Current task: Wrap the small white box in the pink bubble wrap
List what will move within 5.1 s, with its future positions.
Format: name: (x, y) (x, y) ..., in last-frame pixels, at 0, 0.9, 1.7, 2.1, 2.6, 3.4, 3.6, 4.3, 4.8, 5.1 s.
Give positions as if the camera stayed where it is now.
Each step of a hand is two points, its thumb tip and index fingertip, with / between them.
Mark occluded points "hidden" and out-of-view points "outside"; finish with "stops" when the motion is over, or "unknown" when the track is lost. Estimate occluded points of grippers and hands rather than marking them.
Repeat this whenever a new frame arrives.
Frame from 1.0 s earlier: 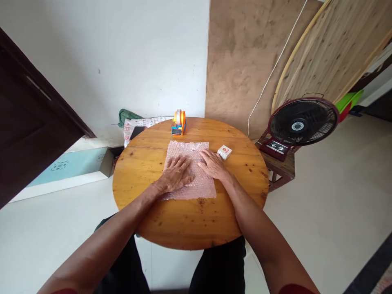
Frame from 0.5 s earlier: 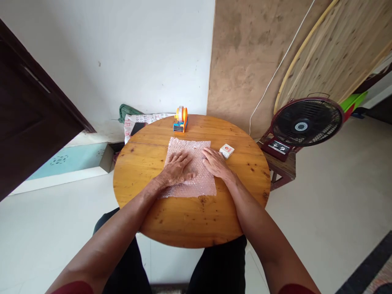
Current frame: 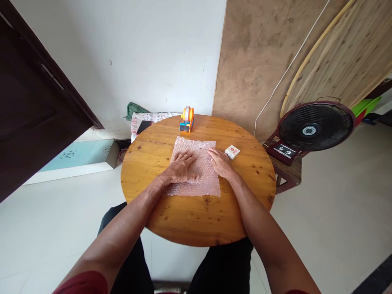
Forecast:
small white box: (232, 152) (232, 152) (232, 152) (232, 152) (230, 151) (201, 163) (203, 162) (194, 167) stops
left hand: (199, 178)/(197, 157) (199, 177)/(197, 158) (206, 188)/(209, 165) unknown
right hand: (213, 158)/(206, 151) (212, 158)/(206, 152) (212, 158)/(205, 152) (218, 154)/(209, 150) (228, 154)/(233, 143) (204, 166)/(198, 156) (204, 163)/(200, 156) (201, 173)/(197, 163) stops

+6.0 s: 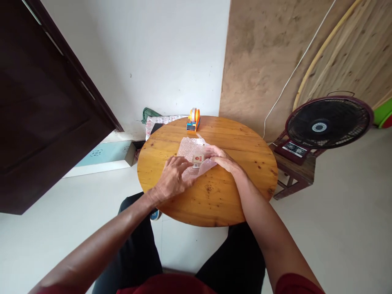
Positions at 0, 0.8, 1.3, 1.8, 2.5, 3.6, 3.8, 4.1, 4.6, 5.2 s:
pink bubble wrap sheet: (195, 160) (203, 154) (202, 157) (202, 158) (202, 160) (200, 160) (201, 160) (205, 160) stops
left hand: (195, 176)/(194, 164) (198, 156)/(195, 157) (198, 161)/(197, 164) (198, 161)/(197, 164) (198, 162)/(196, 164) (194, 164)/(185, 166) (191, 157)/(189, 159) (195, 161)/(191, 162) (198, 159)/(198, 161) (199, 166)/(201, 164)
right hand: (211, 160)/(204, 149) (208, 156)/(209, 157) (208, 162)/(210, 162) (203, 164)/(202, 158) (201, 163)/(199, 163) (199, 165)/(199, 164) (199, 165)/(198, 163) (198, 165)/(197, 163) (200, 165)/(198, 163) (204, 166)/(201, 160)

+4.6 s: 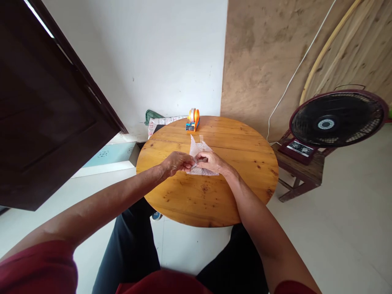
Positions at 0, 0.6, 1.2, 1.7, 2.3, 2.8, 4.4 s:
left hand: (194, 159)/(194, 162) (196, 166)/(198, 165) (196, 167)/(200, 164) (196, 167)/(199, 165) (197, 168)/(200, 165) (198, 168)/(201, 166) (199, 166)/(198, 160)
right hand: (197, 165)/(195, 163) (201, 166)/(198, 161) (204, 163)/(202, 161) (207, 166)/(212, 168) (208, 164)/(213, 163) (203, 161)/(209, 152) (199, 160)/(196, 155)

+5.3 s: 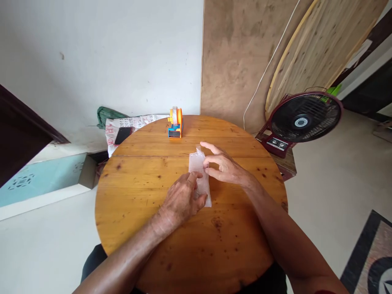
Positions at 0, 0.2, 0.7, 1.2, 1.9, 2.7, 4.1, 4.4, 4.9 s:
pink bubble wrap sheet: (199, 178) (200, 179) (199, 179) (200, 178) (200, 176) (198, 175) (201, 203) (199, 208) (201, 197)
left hand: (201, 195)/(202, 178) (201, 195)/(207, 175) (200, 195)/(205, 185) stops
right hand: (209, 170)/(207, 173) (200, 167)/(202, 168) (209, 161)/(200, 156) (201, 169)/(199, 164) (199, 169)/(202, 170) (199, 172)/(196, 168) (209, 206)/(198, 195) (212, 209)/(198, 197) (211, 198)/(199, 185)

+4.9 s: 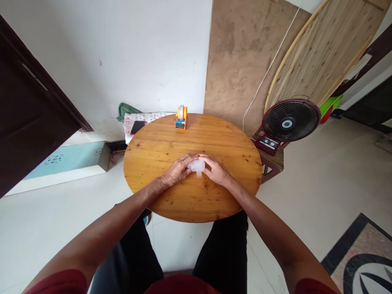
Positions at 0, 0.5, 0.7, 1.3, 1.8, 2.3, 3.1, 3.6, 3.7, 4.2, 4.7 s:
pink bubble wrap sheet: (197, 166) (195, 151) (195, 150) (195, 152) (195, 154) (195, 154) (193, 154) (191, 154) (191, 153) (190, 150) (193, 154)
left hand: (194, 168)/(199, 157) (197, 147)/(197, 149) (196, 147)/(200, 147) (198, 155)/(201, 147) (197, 154)/(199, 145) (198, 154)/(199, 147) (195, 150)/(197, 146) (192, 146)/(196, 145) (192, 146)/(196, 145) (191, 144)/(194, 143) (194, 148)/(198, 143)
right hand: (204, 167)/(196, 157) (198, 155)/(195, 150) (200, 149)/(197, 151) (199, 151)/(199, 150) (200, 151)/(199, 149) (201, 152)/(198, 149) (201, 154)/(194, 148) (199, 157)/(193, 152) (198, 158)/(192, 152) (200, 156)/(199, 146) (197, 160)/(198, 141)

